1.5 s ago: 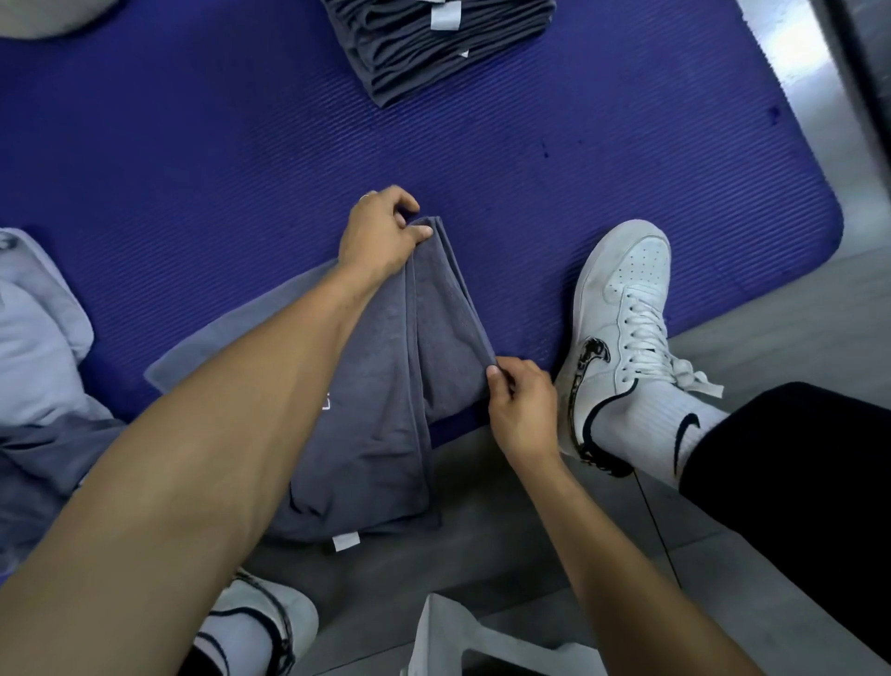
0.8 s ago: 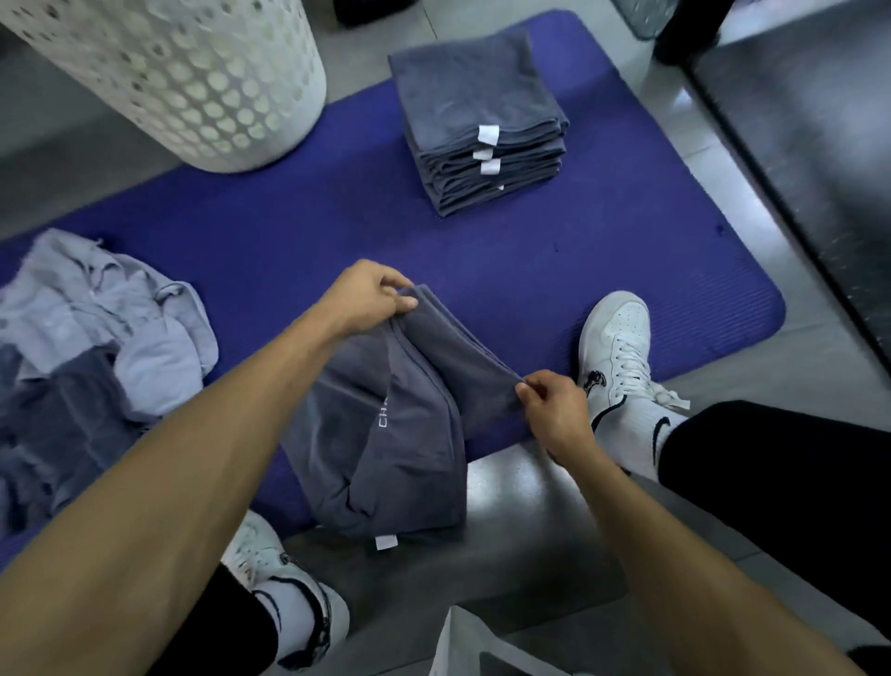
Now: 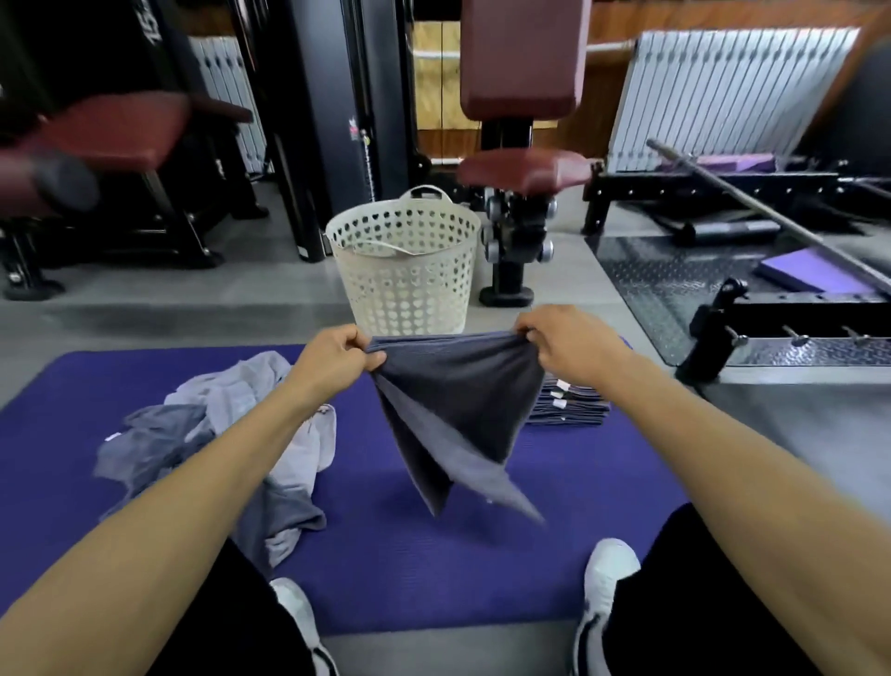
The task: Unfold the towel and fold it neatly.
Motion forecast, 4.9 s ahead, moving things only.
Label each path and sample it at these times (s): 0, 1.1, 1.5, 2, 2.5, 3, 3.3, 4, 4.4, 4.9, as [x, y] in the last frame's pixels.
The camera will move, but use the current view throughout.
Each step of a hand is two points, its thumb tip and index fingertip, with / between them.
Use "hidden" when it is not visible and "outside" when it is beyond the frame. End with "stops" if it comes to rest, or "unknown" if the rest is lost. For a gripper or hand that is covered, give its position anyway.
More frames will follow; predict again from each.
dark gray towel: [457, 407] [477, 429] [486, 439] [479, 429] [484, 456] [464, 442] [455, 349] [457, 531] stops
left hand: [379, 357]/[370, 359] [405, 372]/[409, 370] [417, 380]/[409, 383] [407, 363]/[404, 365] [399, 407]/[403, 407] [398, 357]/[396, 354] [387, 338]/[388, 332] [400, 512]/[399, 510] [402, 487]/[400, 489] [417, 503]/[412, 474]
right hand: [534, 335]/[519, 334] [538, 377]/[555, 376] [549, 380]/[564, 375] [555, 368]/[566, 371] [564, 399]/[564, 402] [526, 354]/[529, 355] [518, 342]/[521, 344] [519, 514]/[526, 518] [496, 482]/[500, 484] [480, 493]/[488, 481]

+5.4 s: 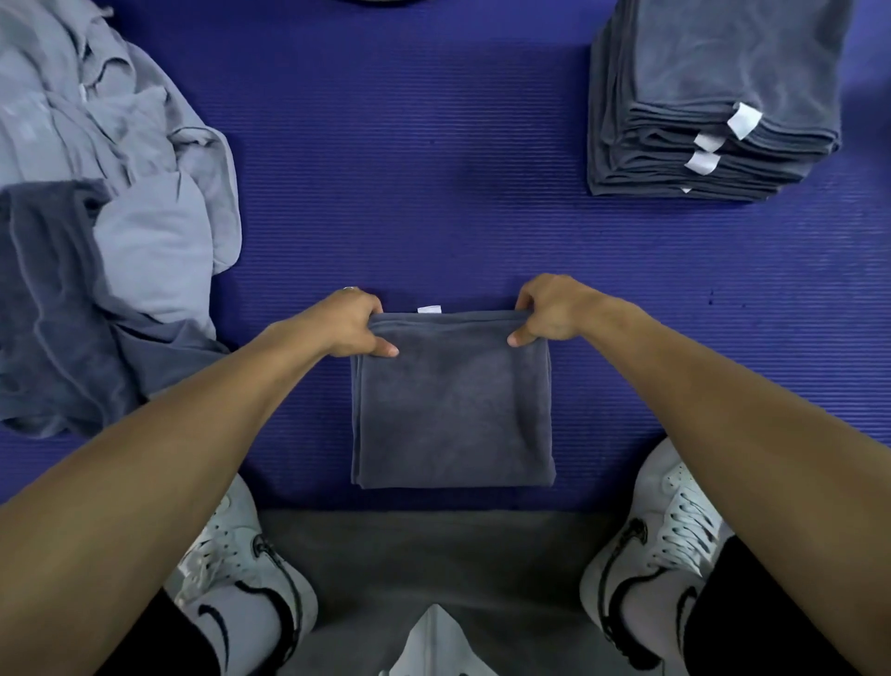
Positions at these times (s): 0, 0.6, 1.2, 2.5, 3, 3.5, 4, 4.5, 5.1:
dark gray towel: [452, 400] [460, 392] [623, 297] [742, 10] [712, 34] [697, 37] [718, 19] [725, 15] [723, 27]
left hand: [396, 351]/[380, 329] [406, 342]/[408, 330] [575, 228]/[583, 232] [668, 118]/[680, 60] [725, 66]/outside [680, 79]/[668, 10] [660, 99]/[668, 87] [688, 64]/[676, 69] [631, 105]/[649, 90]
right hand: [509, 340]/[519, 317] [533, 341]/[534, 340] [836, 275]/[864, 280] [826, 172]/[816, 97] [846, 44]/[832, 12] [763, 63]/[785, 11] [779, 86]/[767, 94] [778, 85]/[761, 98] [776, 152]/[762, 114]

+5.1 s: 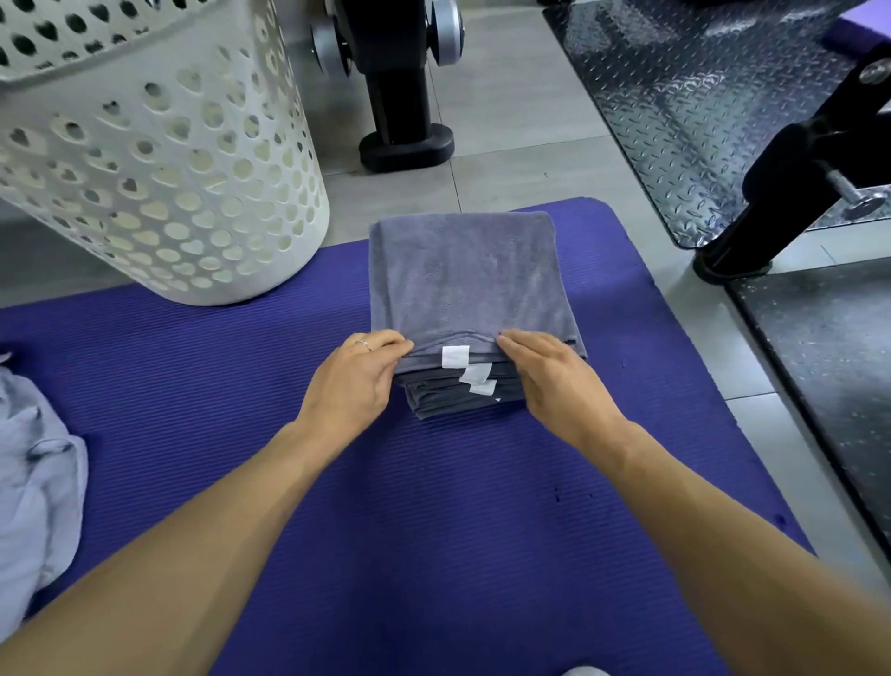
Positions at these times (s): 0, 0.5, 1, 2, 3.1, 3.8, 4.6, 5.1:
dark gray towel: [471, 282] [444, 299] stops
left hand: [393, 361]/[408, 345] [172, 565]/[192, 542] outside outside unknown
right hand: [527, 370]/[503, 344] [317, 476]/[311, 471] outside outside unknown

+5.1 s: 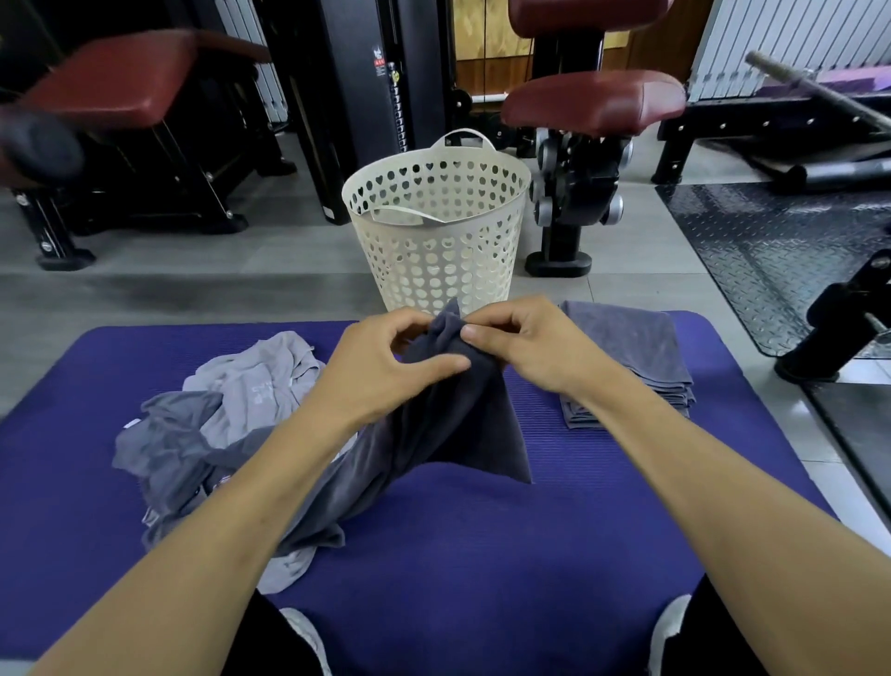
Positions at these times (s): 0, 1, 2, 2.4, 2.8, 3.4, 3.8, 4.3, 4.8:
dark gray towel with logo: [411, 425] [407, 451] [388, 443] [404, 434] [399, 382] outside outside outside [498, 64]
left hand: [462, 356]/[452, 337] [464, 363]/[423, 370] [399, 342]/[387, 363] [398, 340]/[387, 328] [381, 220]/[389, 226] unknown
right hand: [465, 330]/[452, 341] [453, 343]/[454, 353] [494, 362]/[493, 379] [530, 306]/[530, 314] [594, 185]/[585, 185] unknown

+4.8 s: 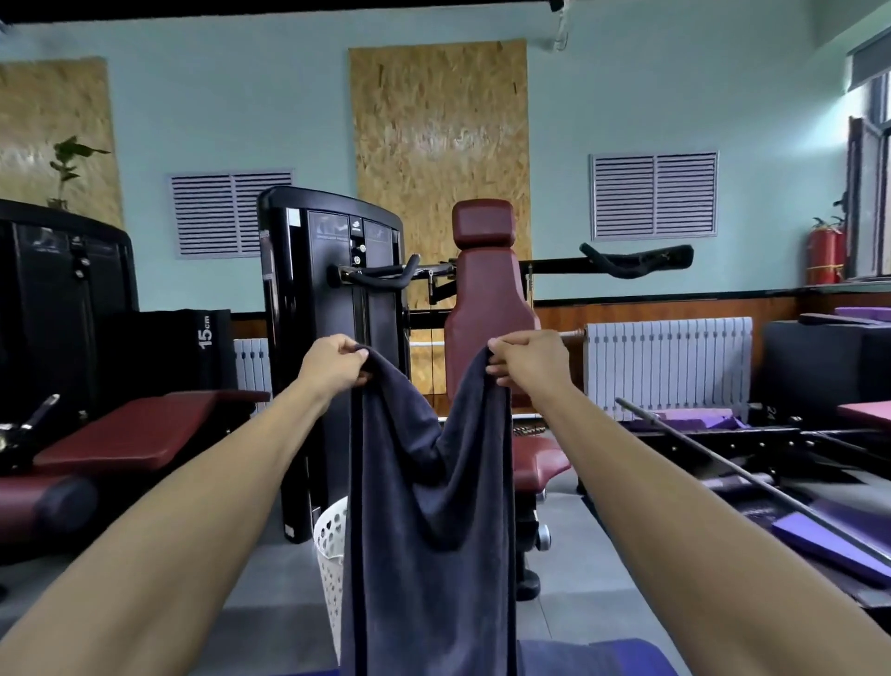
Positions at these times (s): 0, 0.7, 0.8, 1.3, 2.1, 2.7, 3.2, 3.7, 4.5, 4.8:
dark gray towel with logo: [432, 537] [420, 449] [416, 466] outside outside outside outside outside outside outside
left hand: [360, 354]/[364, 356] [337, 280]/[340, 282] [330, 295]/[333, 297] [340, 433]/[343, 445] outside outside outside outside outside outside
right hand: [496, 343]/[492, 348] [483, 266]/[480, 265] [488, 278]/[484, 278] [517, 416]/[516, 428] outside outside outside outside outside outside

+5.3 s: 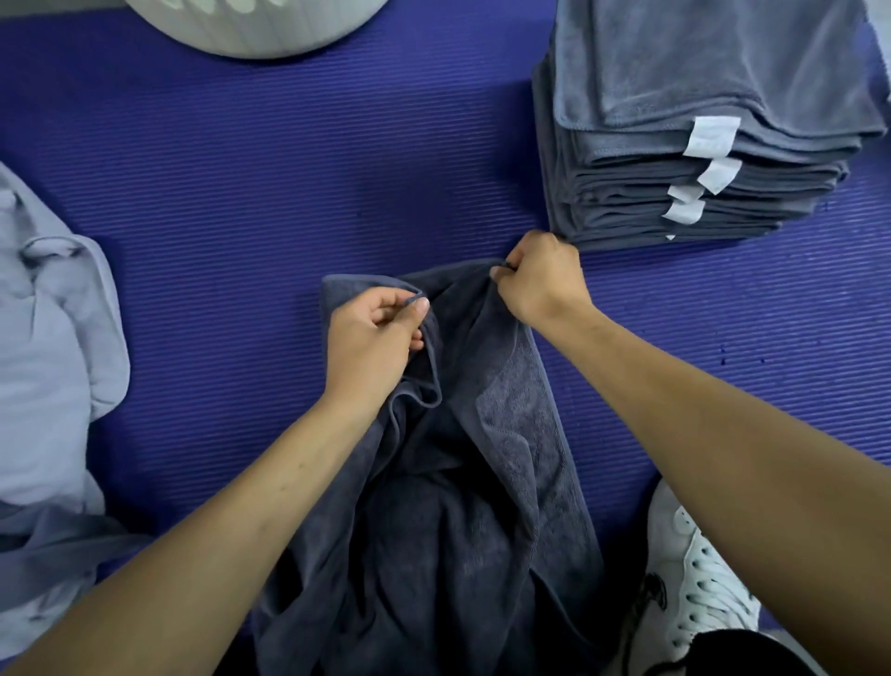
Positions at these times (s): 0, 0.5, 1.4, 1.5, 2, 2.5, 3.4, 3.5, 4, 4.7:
dark gray towel with logo: [445, 495] [427, 548] hidden hidden hidden [138, 615] [310, 668] [310, 668] [345, 463] [335, 429]
left hand: [420, 297]/[419, 300] [278, 323]/[281, 338] unknown
right hand: [493, 267]/[515, 277] [483, 297]/[475, 313] unknown

